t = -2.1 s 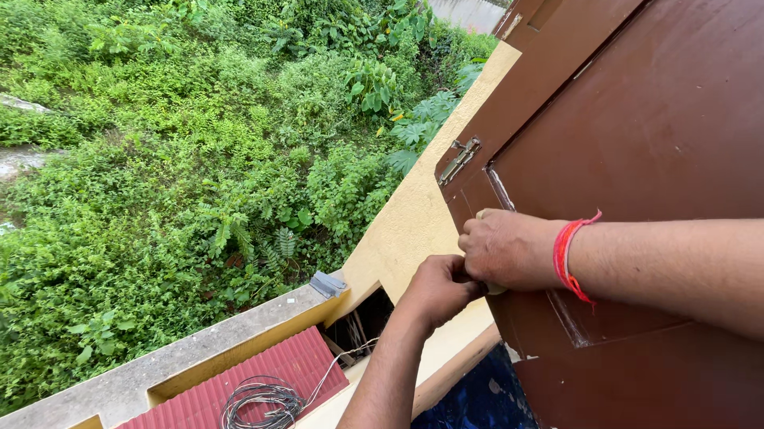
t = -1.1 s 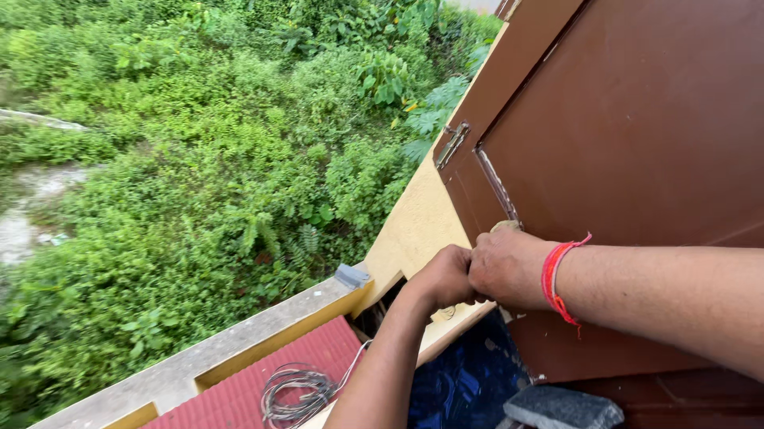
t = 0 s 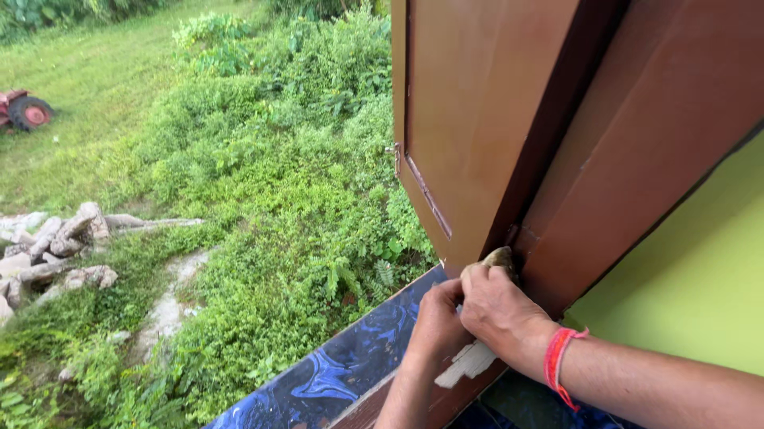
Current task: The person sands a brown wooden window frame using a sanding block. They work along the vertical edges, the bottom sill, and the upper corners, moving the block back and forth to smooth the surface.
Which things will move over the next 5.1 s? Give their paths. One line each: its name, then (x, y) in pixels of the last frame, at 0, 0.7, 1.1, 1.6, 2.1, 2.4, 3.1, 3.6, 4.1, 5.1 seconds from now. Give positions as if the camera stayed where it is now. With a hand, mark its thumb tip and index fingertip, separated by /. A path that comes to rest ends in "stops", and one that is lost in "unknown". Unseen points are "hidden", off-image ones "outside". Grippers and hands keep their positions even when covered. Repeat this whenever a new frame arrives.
small tan cloth-like sanding pad: (498, 260) (490, 241) (487, 218) (498, 160) outside outside outside outside hidden hidden
left hand: (487, 306)/(482, 290) (489, 281)/(467, 252) (488, 261)/(467, 238) (513, 209)/(493, 181) (542, 56)/(530, 22) outside outside outside unknown
right hand: (488, 311)/(488, 288) (488, 297)/(479, 269) (485, 279)/(470, 239) (512, 217)/(493, 175) (563, 36)/outside outside outside outside unknown

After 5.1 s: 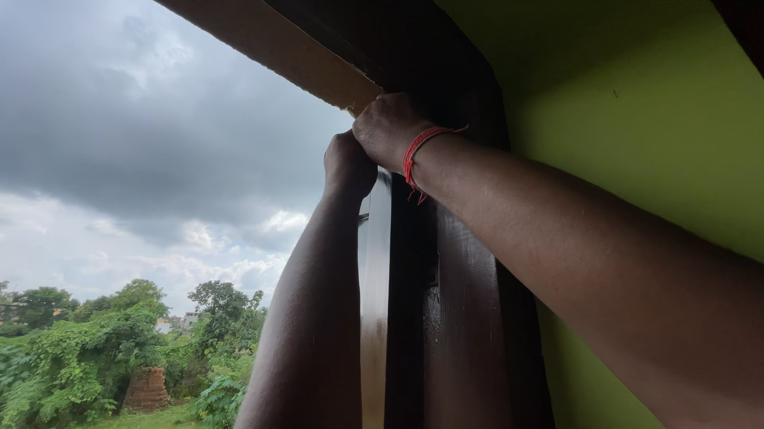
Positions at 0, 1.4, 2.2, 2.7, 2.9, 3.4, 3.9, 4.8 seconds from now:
small tan cloth-like sanding pad: hidden (396, 317) outside outside outside outside hidden hidden
left hand: (369, 152)/(369, 152) (375, 383)/(385, 351) outside outside outside unknown
right hand: (379, 141)/(383, 126) (388, 387)/(401, 383) outside outside outside unknown

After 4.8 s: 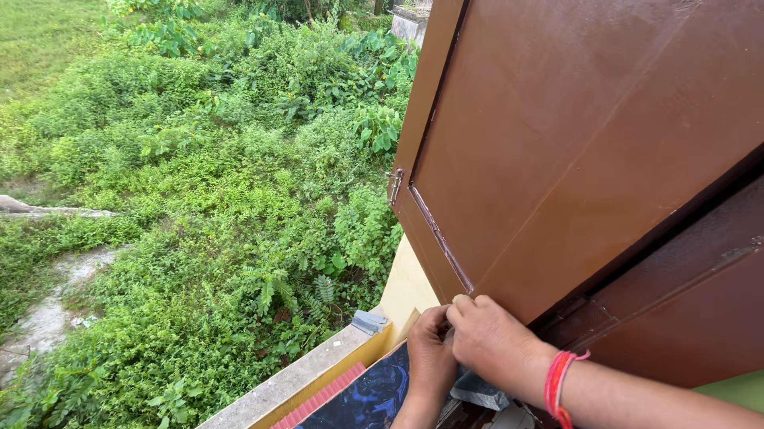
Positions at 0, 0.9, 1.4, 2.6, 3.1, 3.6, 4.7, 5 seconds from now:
small tan cloth-like sanding pad: hidden hidden (478, 248) outside outside outside outside outside
left hand: (459, 325)/(459, 314) (475, 325)/(475, 290) (484, 298)/(481, 266) outside outside outside outside outside
right hand: (473, 346)/(473, 336) (486, 322)/(482, 302) (500, 302)/(501, 278) outside outside outside outside outside

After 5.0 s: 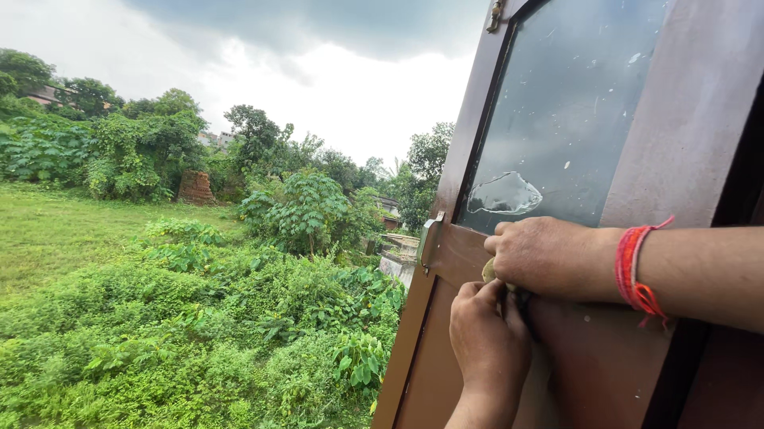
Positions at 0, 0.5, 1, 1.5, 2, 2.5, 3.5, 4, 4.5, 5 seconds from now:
small tan cloth-like sanding pad: (492, 272) (493, 289) (494, 308) (567, 329) outside outside hidden hidden hidden outside
left hand: (508, 294)/(508, 282) (448, 271)/(452, 274) (512, 331)/(513, 322) (602, 372)/(594, 348) outside outside outside outside outside outside
right hand: (516, 281)/(509, 280) (460, 259)/(458, 259) (520, 309)/(502, 314) (606, 355)/(597, 346) outside outside outside outside outside outside

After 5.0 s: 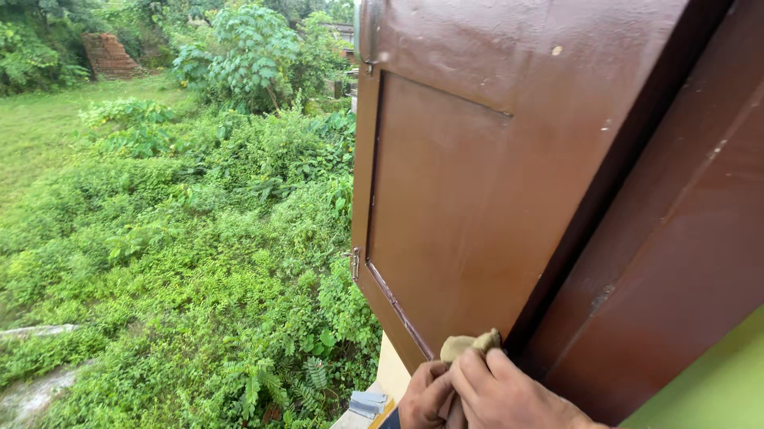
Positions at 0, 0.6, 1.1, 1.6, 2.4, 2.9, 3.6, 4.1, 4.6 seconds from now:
small tan cloth-like sanding pad: (468, 347) (486, 341) (512, 203) outside outside outside (491, 213) (452, 365) (435, 372)
left hand: (466, 389)/(463, 372) (480, 390)/(485, 372) (506, 263)/(503, 248) outside outside outside (501, 298)/(496, 301) (463, 421)/(457, 418) (437, 416)/(428, 399)
right hand: (484, 397)/(485, 370) (484, 394)/(491, 370) (511, 272)/(527, 252) outside outside outside (498, 293)/(502, 275) outside/(467, 408) outside/(451, 418)

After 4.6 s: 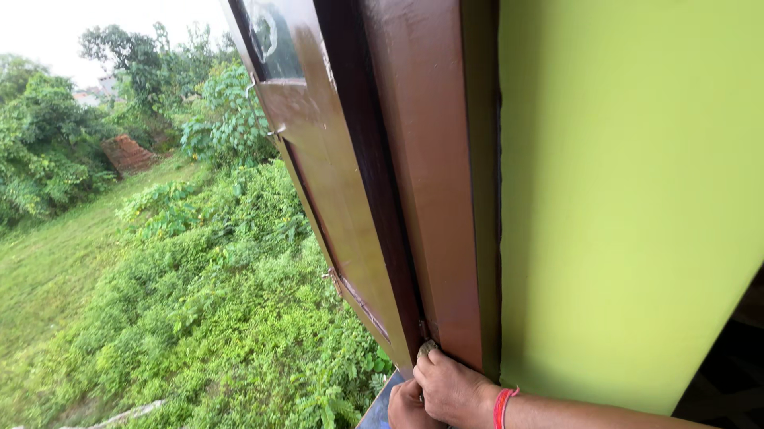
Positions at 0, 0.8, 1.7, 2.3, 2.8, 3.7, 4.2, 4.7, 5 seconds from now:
small tan cloth-like sanding pad: (427, 349) (470, 313) (440, 307) (401, 343) (396, 283) (379, 57) outside outside outside
left hand: (441, 385)/(432, 373) (463, 322)/(454, 312) (432, 311)/(423, 303) (390, 323)/(373, 312) (390, 303)/(362, 284) (365, 87)/(345, 70) outside outside outside
right hand: (439, 398)/(445, 382) (491, 347)/(482, 327) (459, 326)/(469, 294) (418, 342)/(427, 316) (419, 306)/(428, 257) (416, 83)/(429, 22) outside outside unknown

